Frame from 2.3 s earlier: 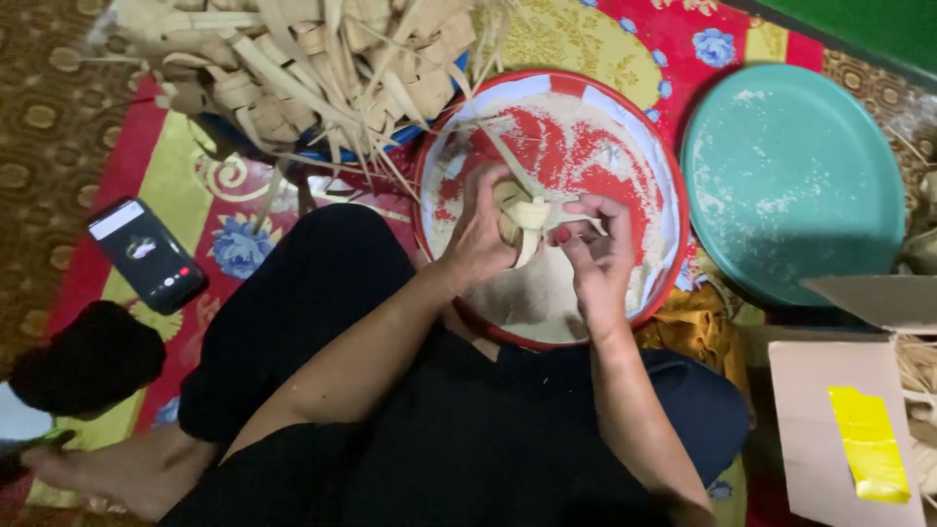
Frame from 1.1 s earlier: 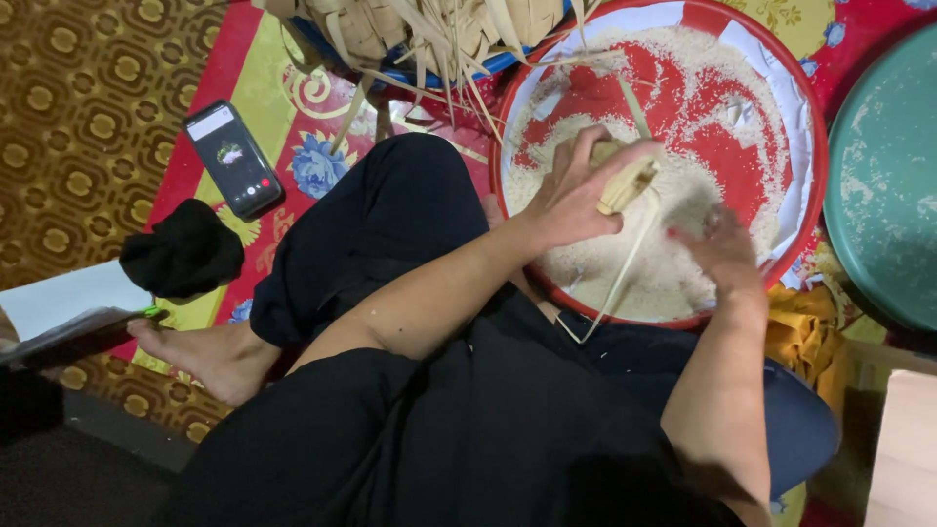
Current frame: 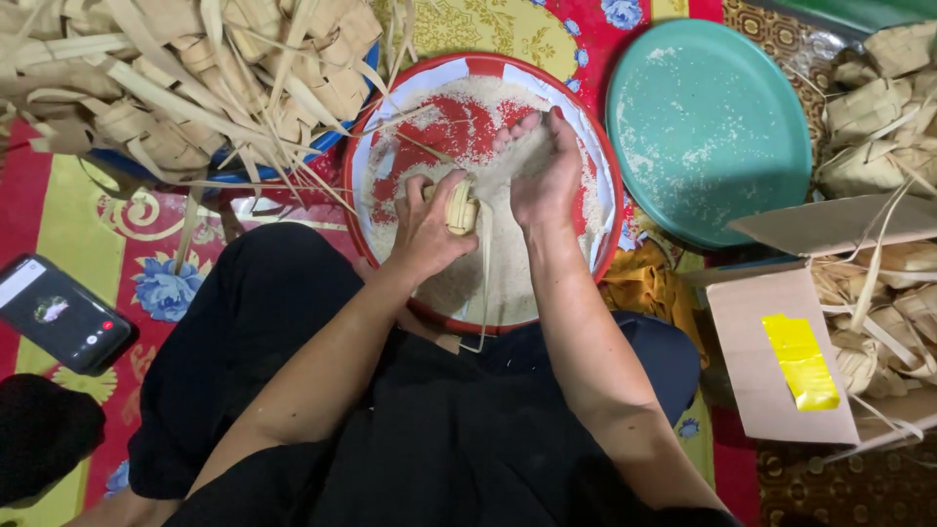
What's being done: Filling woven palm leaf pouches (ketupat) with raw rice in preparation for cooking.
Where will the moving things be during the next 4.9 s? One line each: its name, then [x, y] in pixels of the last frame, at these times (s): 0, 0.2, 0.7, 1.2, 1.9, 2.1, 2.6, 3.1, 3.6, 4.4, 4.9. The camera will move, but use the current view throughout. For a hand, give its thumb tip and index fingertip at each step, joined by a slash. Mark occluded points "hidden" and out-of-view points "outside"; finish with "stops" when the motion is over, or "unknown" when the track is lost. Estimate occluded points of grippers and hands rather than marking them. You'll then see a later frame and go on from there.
woven palm leaf pouch (ketupat): [455, 208] [456, 207] [455, 209] [459, 207] [456, 207] [458, 210] [456, 214] [456, 214] [456, 210] [458, 208] [420, 185]
left hand: [467, 240]/[461, 174] [468, 241]/[461, 176] [466, 244]/[458, 179] [473, 244]/[463, 180] [467, 244]/[456, 180] [467, 245]/[459, 180] [465, 248]/[458, 183] [468, 250]/[457, 185] [464, 245]/[456, 181] [473, 247]/[459, 181] [449, 214]/[417, 150]
right hand: [558, 114]/[526, 124] [533, 133]/[494, 137] [502, 198]/[497, 198] [574, 105]/[545, 118] [493, 202]/[482, 197] [523, 176]/[503, 170] [579, 100]/[553, 111] [553, 139]/[532, 137] [489, 185]/[475, 182] [530, 212]/[524, 208] [488, 291]/[455, 250]

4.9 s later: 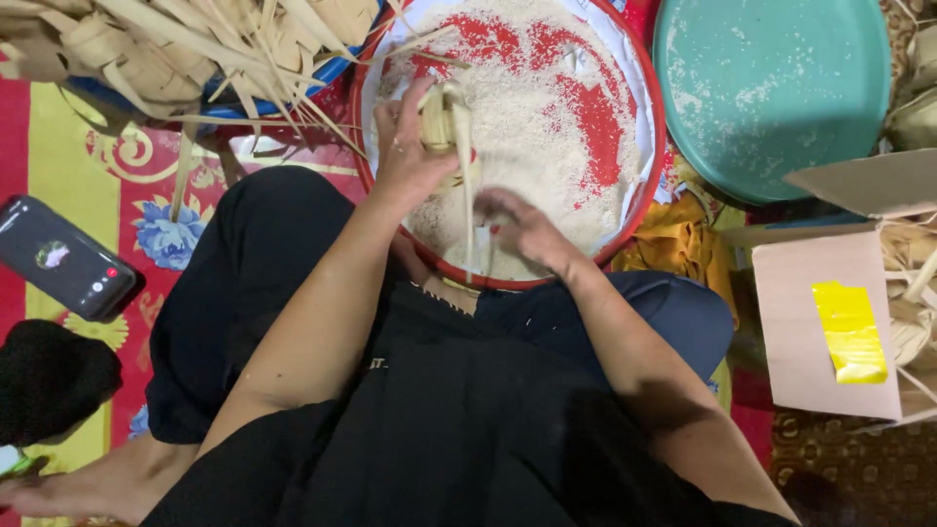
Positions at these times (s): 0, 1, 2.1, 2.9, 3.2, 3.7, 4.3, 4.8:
woven palm leaf pouch (ketupat): [438, 123] [440, 114] [491, 174] stops
left hand: [470, 157]/[435, 80] [463, 147]/[424, 59] [500, 211]/[497, 140] [501, 206]/[493, 138] stops
right hand: [509, 243]/[474, 198] [424, 231]/[420, 191] [602, 83]/[576, 92] [541, 136]/[530, 137] [609, 81]/[585, 88] [596, 90]/[568, 85] [569, 110]/[549, 118] [592, 75]/[562, 80]

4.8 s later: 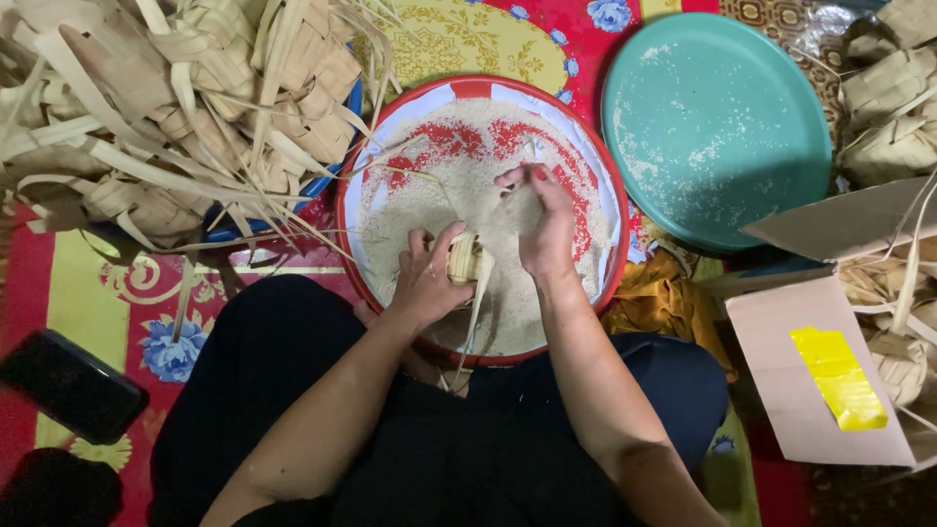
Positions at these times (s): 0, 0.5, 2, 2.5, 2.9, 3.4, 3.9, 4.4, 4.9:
left hand: [482, 287]/[459, 225] [475, 292]/[453, 218] [482, 287]/[457, 222] [479, 294]/[471, 227] [480, 293]/[472, 228] [484, 289]/[471, 226] [483, 291]/[469, 228] [488, 291]/[465, 222] [438, 298]/[414, 238]
right hand: [537, 168]/[513, 175] [475, 230]/[466, 213] [477, 265]/[472, 240] [497, 226]/[486, 215] [493, 227]/[486, 219] [562, 169]/[532, 178] [480, 241]/[484, 238] [549, 172]/[524, 184] [553, 229]/[532, 236]

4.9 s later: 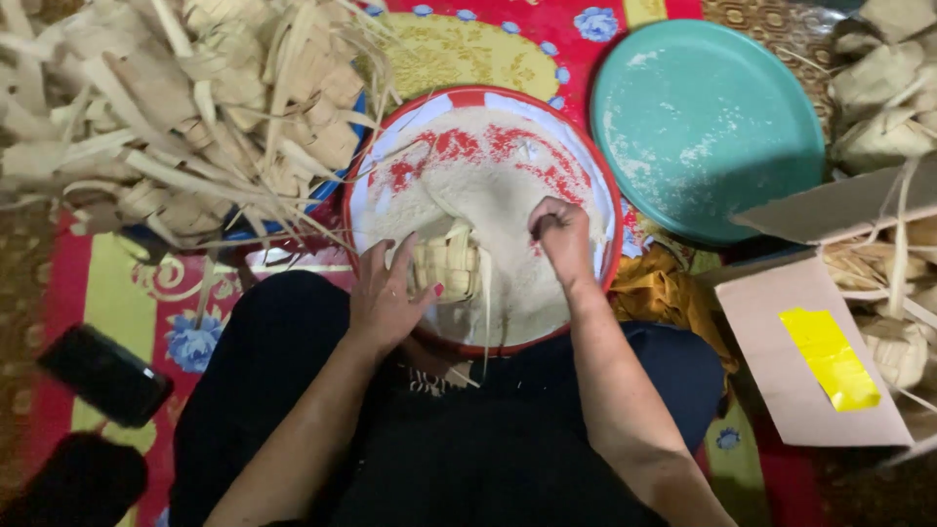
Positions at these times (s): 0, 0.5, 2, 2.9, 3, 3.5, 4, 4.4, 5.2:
left hand: [436, 289]/[412, 234] [287, 365]/[252, 328] [163, 378]/[107, 376] [143, 413]/[126, 394] [154, 411]/[133, 390] [160, 410]/[131, 375] [145, 403]/[106, 376] [156, 380]/[125, 357] [356, 253]/[334, 208]
right hand: [545, 223]/[524, 229] [527, 233]/[524, 217] [513, 252]/[511, 230] [512, 250]/[511, 229] [513, 249]/[512, 228] [511, 249]/[510, 229] [514, 248]/[514, 228] [518, 245]/[516, 227] [509, 286]/[529, 239]

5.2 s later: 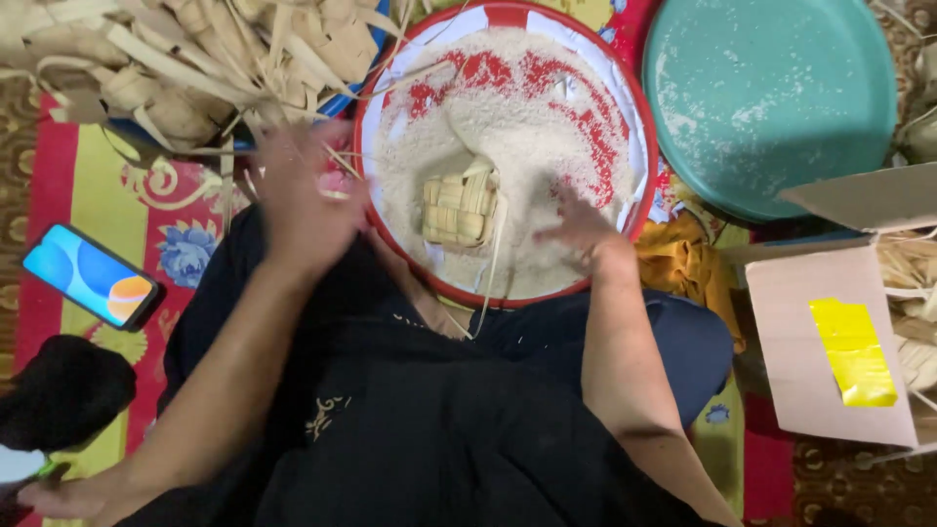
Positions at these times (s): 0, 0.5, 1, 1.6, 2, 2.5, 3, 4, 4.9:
woven palm leaf pouch (ketupat): [458, 208] [475, 194] [475, 191] [476, 196] [476, 194] [476, 195] [475, 196] [421, 161] [420, 161]
left hand: [367, 182]/[347, 126] [497, 213]/[480, 155] [500, 216]/[478, 150] [497, 225]/[487, 155] [495, 222]/[476, 147] [495, 228]/[473, 152] [498, 224]/[478, 150] [431, 171]/[409, 94] [432, 164]/[399, 108]
right hand: [527, 239]/[555, 191] [518, 192]/[539, 172] [540, 189]/[544, 156] [518, 193]/[525, 171] [524, 182]/[523, 150] [496, 196]/[502, 174] [510, 185]/[506, 154] [508, 232]/[492, 209] [409, 268]/[408, 248]

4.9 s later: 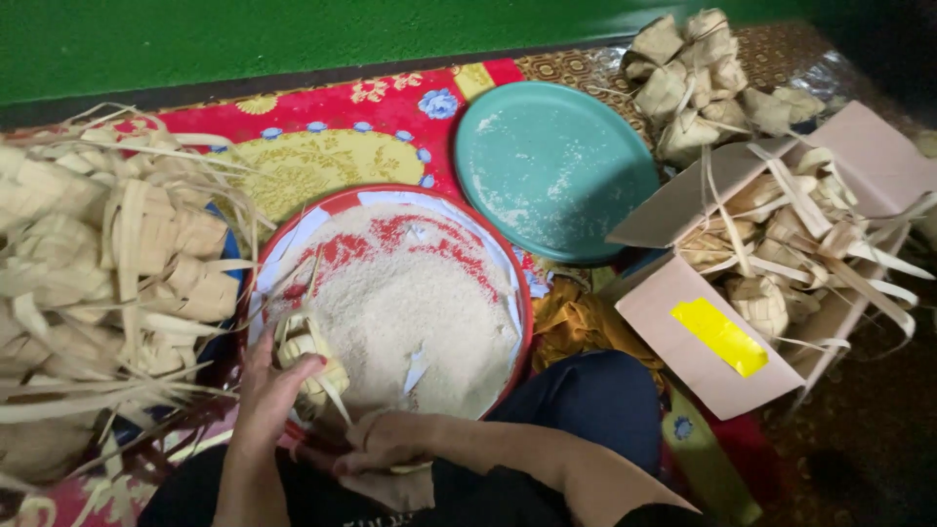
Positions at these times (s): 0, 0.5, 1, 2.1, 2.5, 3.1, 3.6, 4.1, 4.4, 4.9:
woven palm leaf pouch (ketupat): [309, 359] [276, 342] [272, 340] [337, 357] [374, 352] [378, 354] [378, 352] [380, 364] [379, 361] [386, 359]
left hand: [320, 359]/[271, 321] [294, 348]/[239, 313] [285, 343]/[233, 302] [353, 376]/[315, 323] [393, 366]/[371, 310] [400, 364]/[371, 323] [402, 358]/[351, 325] [405, 364]/[368, 326] [408, 365]/[366, 323] [412, 360]/[370, 320]
right hand: [340, 462]/[334, 439] [305, 463]/[328, 450] [308, 433]/[302, 395] [408, 323]/[401, 305] [402, 334]/[417, 298] [424, 250]/[405, 264] [418, 343]/[434, 317] [415, 256]/[405, 270] [415, 243]/[394, 258] [398, 320]/[401, 309]

